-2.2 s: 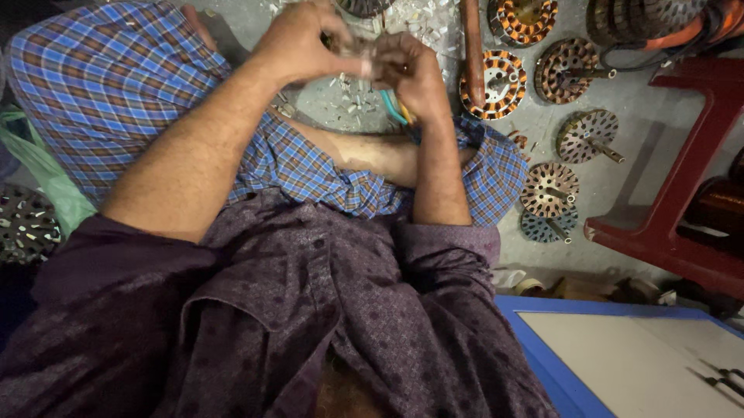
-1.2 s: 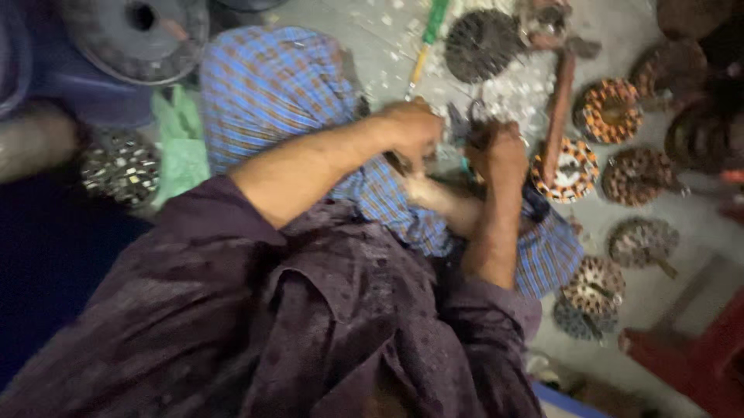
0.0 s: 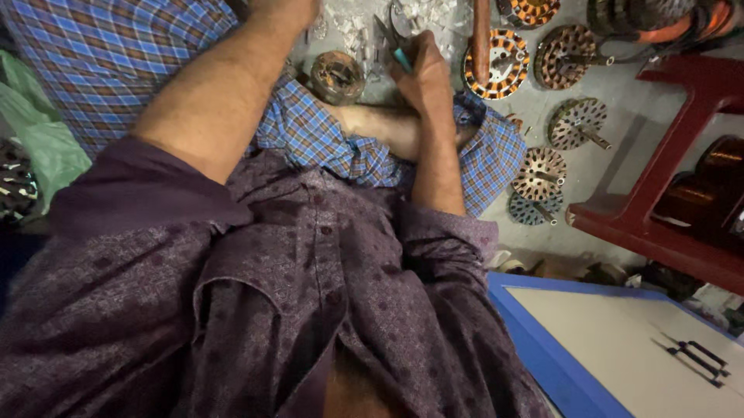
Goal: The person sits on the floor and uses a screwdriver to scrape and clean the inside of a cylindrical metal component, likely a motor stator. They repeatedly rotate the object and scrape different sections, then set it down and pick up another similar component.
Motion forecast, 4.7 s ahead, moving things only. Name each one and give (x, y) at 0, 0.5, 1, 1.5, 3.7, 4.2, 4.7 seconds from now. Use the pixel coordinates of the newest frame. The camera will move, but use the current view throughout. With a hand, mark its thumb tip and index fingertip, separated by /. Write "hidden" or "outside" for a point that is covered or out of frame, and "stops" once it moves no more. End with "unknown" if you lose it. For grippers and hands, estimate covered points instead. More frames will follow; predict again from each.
teal-handled scissors: (398, 53) (399, 49) (390, 53) (381, 57) (381, 57) (411, 39) (433, 24)
right hand: (389, 60)/(411, 47) (390, 62)/(412, 41) (361, 87)/(359, 61) (359, 95)/(366, 85) (386, 86)/(408, 45) (399, 61)/(428, 43) (439, 28)/(442, 24)

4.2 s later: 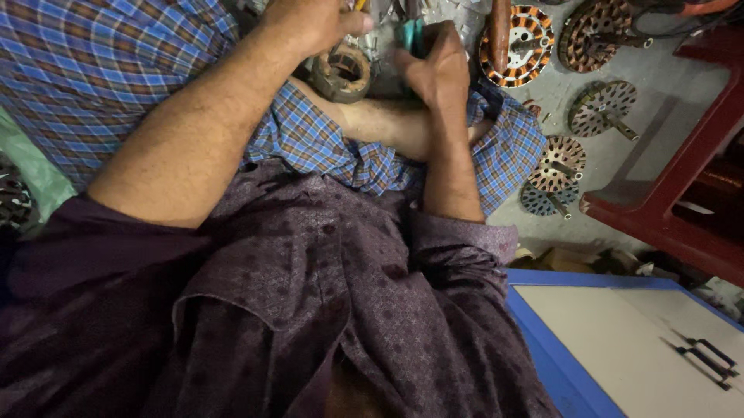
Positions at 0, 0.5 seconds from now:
teal-handled scissors: (412, 31) (436, 14)
right hand: (400, 55)/(431, 34) (443, 18)/(446, 11)

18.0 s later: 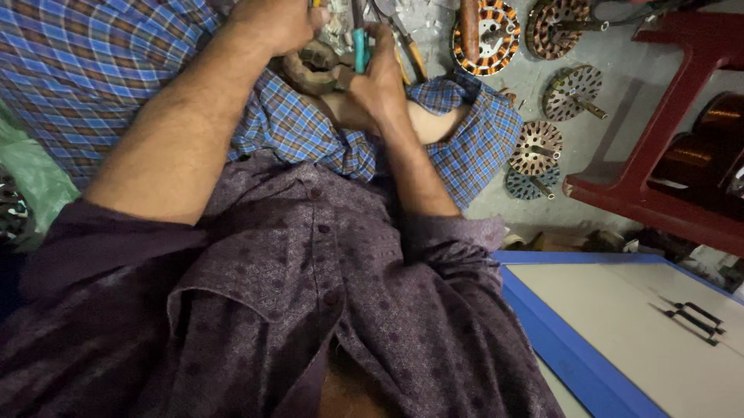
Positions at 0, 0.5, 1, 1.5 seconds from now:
teal-handled scissors: (359, 38) (362, 43) (366, 48) (394, 44)
yellow and green screwdriver: hidden (321, 1) (323, 7) (317, 17)
right hand: (342, 72)/(366, 30) (341, 60)/(377, 21) (351, 72)/(373, 38) (372, 61)/(394, 24)

